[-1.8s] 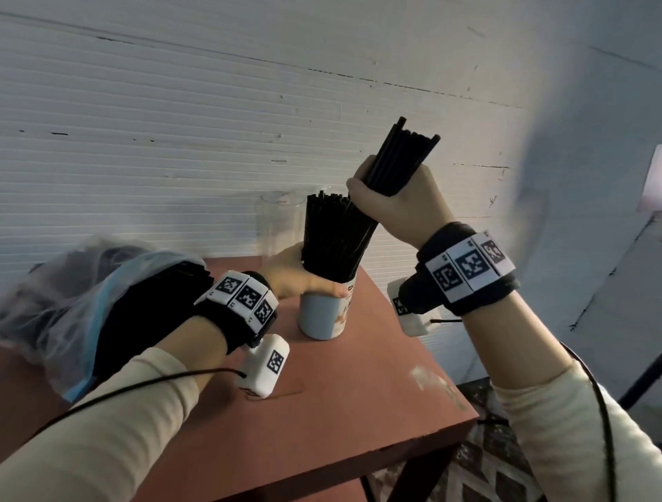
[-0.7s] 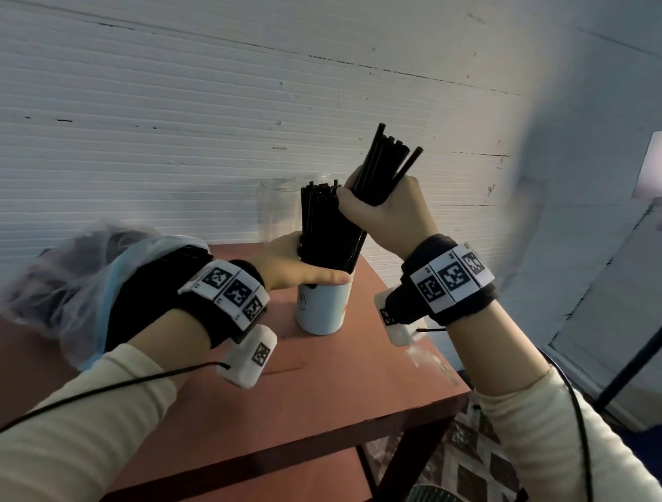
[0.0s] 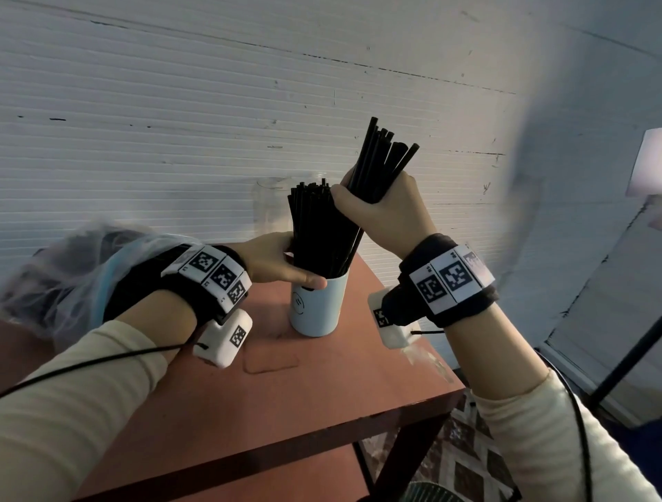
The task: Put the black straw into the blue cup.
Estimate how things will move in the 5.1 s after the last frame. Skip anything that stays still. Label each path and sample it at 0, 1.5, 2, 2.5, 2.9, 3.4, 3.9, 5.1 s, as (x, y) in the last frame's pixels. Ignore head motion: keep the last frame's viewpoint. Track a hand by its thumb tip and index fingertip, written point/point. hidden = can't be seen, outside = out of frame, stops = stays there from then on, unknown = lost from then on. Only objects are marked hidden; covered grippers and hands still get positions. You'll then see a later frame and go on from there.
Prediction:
light blue cup: (318, 303) (317, 303) (307, 299) (302, 297) (300, 297) (299, 299) stops
bundle of black straws: (362, 199) (343, 214) (328, 214) (328, 214) (317, 213) (314, 225) (311, 224) hidden
single black straw: hidden (253, 191) (253, 191) (253, 191) (253, 191) (253, 191) (253, 191) (315, 211)
left hand: (327, 285)/(322, 256) (342, 284)/(324, 247) (334, 280)/(315, 246) (320, 282)/(315, 257) (325, 282)/(309, 244) (323, 282)/(308, 242) (320, 278)/(297, 240) (303, 290)/(295, 257)
right hand: (337, 183)/(342, 199) (329, 174)/(335, 151) (348, 194)/(363, 143) (338, 223)/(338, 224) (312, 180)/(308, 142) (307, 206)/(305, 177) (287, 185)/(292, 156) (309, 220)/(320, 191)

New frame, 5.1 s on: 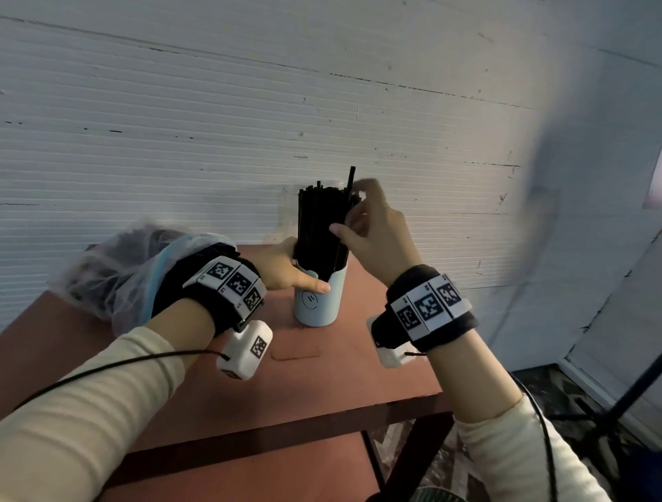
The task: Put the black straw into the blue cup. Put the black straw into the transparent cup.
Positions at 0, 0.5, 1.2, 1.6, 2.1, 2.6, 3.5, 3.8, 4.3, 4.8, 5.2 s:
light blue cup: (319, 296) (319, 297) (320, 296) (318, 294) (273, 280) (251, 242) (247, 235) stops
transparent plastic cup: hidden hidden hidden hidden hidden (300, 213) (294, 215) (296, 219) (279, 249) (264, 261) (264, 261)
plastic bag of black straws: (147, 277) (147, 277) (147, 277) (147, 277) (163, 293) (158, 274) (169, 259) (161, 264) (154, 288) (149, 293) (135, 290)
left hand: (326, 287)/(319, 257) (327, 285)/(315, 252) (324, 287)/(313, 251) (309, 265)/(295, 227) (177, 271)/(191, 244) (173, 250)/(184, 230) (190, 232)/(199, 215) (183, 242)/(200, 225) (165, 279)/(186, 266) (152, 275)/(177, 253) (149, 256)/(175, 235)
right hand: (334, 222)/(345, 197) (341, 206)/(338, 194) (309, 188)/(309, 173) (328, 228)/(368, 188) (263, 261)/(282, 238) (239, 224)/(259, 218) (280, 205)/(321, 206) (287, 206)/(323, 206) (293, 232)/(321, 216) (297, 237)/(334, 210) (166, 249)/(176, 258)

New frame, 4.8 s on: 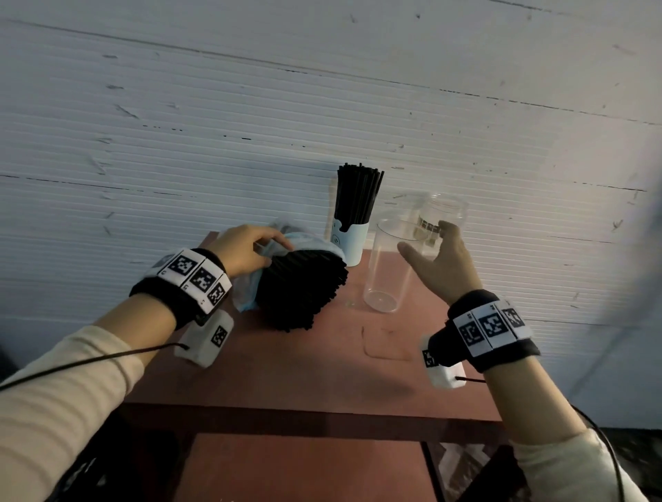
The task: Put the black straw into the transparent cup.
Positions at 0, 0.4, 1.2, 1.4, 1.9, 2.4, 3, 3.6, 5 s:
bundle of black straws: hidden hidden (289, 252) (299, 252) (332, 259) (366, 232) (393, 285) (393, 288) (498, 169)
plastic bag of black straws: (290, 277) (281, 273) (273, 267) (274, 269) (279, 263) stops
left hand: (271, 263)/(296, 247) (271, 246)/(294, 231) (271, 238)/(290, 217) (272, 239)/(287, 220) (329, 284)/(342, 241) (389, 234)/(382, 237) (410, 293)/(406, 285) (412, 285)/(406, 292) (450, 241)/(400, 183)
right hand: (401, 244)/(436, 222) (291, 242)/(294, 251) (293, 255)/(280, 246) (303, 259)/(291, 249) (341, 276)/(327, 260) (398, 182)/(402, 129) (375, 229)/(377, 178) (380, 229)/(373, 211) (467, 154)/(478, 153)

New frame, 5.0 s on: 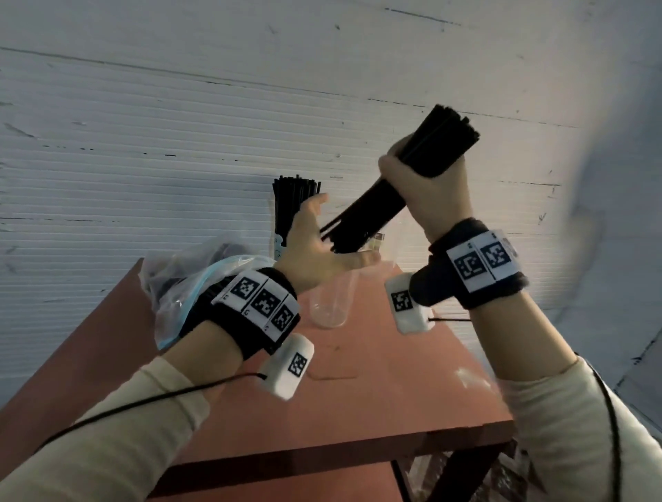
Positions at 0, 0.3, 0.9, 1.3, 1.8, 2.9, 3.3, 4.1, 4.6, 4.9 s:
bundle of black straws: (399, 181) (368, 190) (333, 258) (333, 258) (333, 258) (333, 258) (333, 258) (333, 258) hidden hidden
bundle of black straws: hidden hidden hidden hidden hidden (223, 284) (250, 285) (300, 239) (303, 282) (301, 302)
plastic bag of black straws: (202, 290) (202, 290) (202, 290) (225, 301) (208, 314) (203, 301) (206, 307) (197, 290) stops
left hand: (379, 252)/(329, 195) (356, 260)/(322, 228) (358, 266)/(317, 228) (267, 246)/(270, 239) (211, 293)/(224, 278) (179, 270)/(206, 251) (224, 300)/(229, 252) (331, 242)/(311, 262) (334, 277)/(329, 278) (338, 301)/(328, 298)
right hand: (383, 164)/(390, 163) (356, 174)/(372, 181) (332, 219)/(364, 195) (282, 264)/(287, 258) (235, 294)/(228, 292) (220, 291)/(201, 286) (258, 304)/(233, 297) (337, 192)/(358, 124) (297, 221)/(292, 183) (291, 251)/(280, 239)

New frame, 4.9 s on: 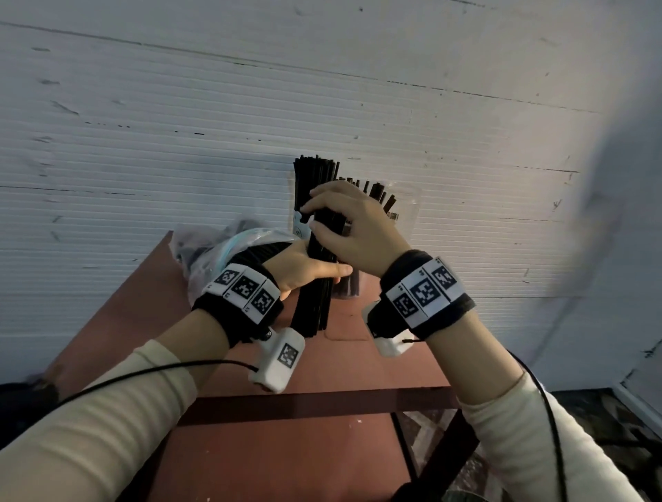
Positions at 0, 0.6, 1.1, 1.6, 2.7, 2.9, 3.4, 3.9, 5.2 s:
transparent plastic cup: (348, 271) (348, 271) (348, 271) (348, 271) (355, 252) (355, 253) stops
bundle of black straws: (320, 269) (314, 268) (341, 271) (416, 150) (358, 227) (357, 232) (355, 233) hidden hidden
plastic bag of black straws: (228, 257) (228, 257) (228, 257) (228, 257) (228, 257) (228, 257) (228, 257) (238, 277) (233, 268)
left hand: (355, 267)/(344, 266) (345, 265)/(338, 277) (370, 289)/(366, 298) (392, 231)/(340, 175) (371, 242)/(351, 212) (371, 242)/(353, 213) (357, 243)/(333, 202) (244, 260)/(252, 237) (234, 262)/(243, 226)
right hand: (314, 219)/(305, 208) (307, 221)/(301, 200) (311, 275)/(309, 240) (399, 131)/(404, 129) (357, 176)/(376, 143) (361, 180)/(350, 163) (355, 181)/(348, 169) (267, 246)/(267, 245) (268, 272)/(251, 264)

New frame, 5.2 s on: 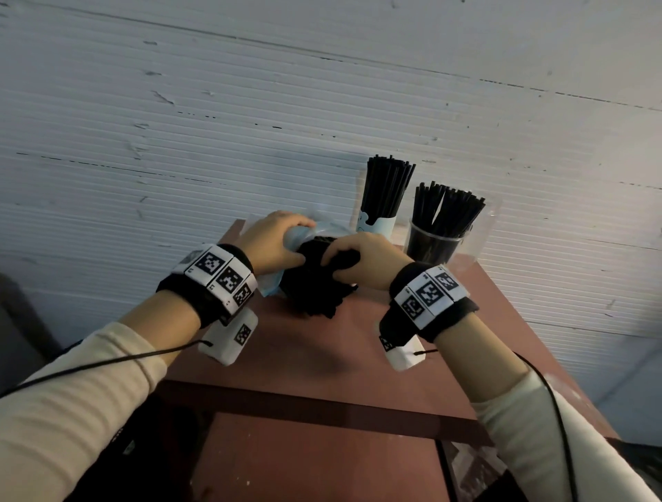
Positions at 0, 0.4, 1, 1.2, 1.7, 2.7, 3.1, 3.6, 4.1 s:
transparent plastic cup: (430, 254) (430, 254) (430, 254) (430, 254) (430, 254) (430, 254) (432, 267) stops
bundle of black straws: (337, 258) (381, 267) (415, 260) (413, 279) (411, 284) (535, 159) (497, 159) (447, 228) (447, 228)
left hand: (304, 259)/(315, 223) (369, 289)/(377, 252) (444, 283)/(436, 270) (441, 288)/(428, 281) (436, 297)/(426, 306) (459, 258)/(407, 188) (443, 257)/(424, 221) stops
right hand: (338, 273)/(321, 263) (383, 288)/(365, 272) (426, 184)/(408, 178) (403, 207)/(389, 198) (400, 224)/(391, 209) (509, 134)/(515, 137) (473, 142)/(479, 146) (457, 167)/(495, 124) (440, 171)/(439, 145)

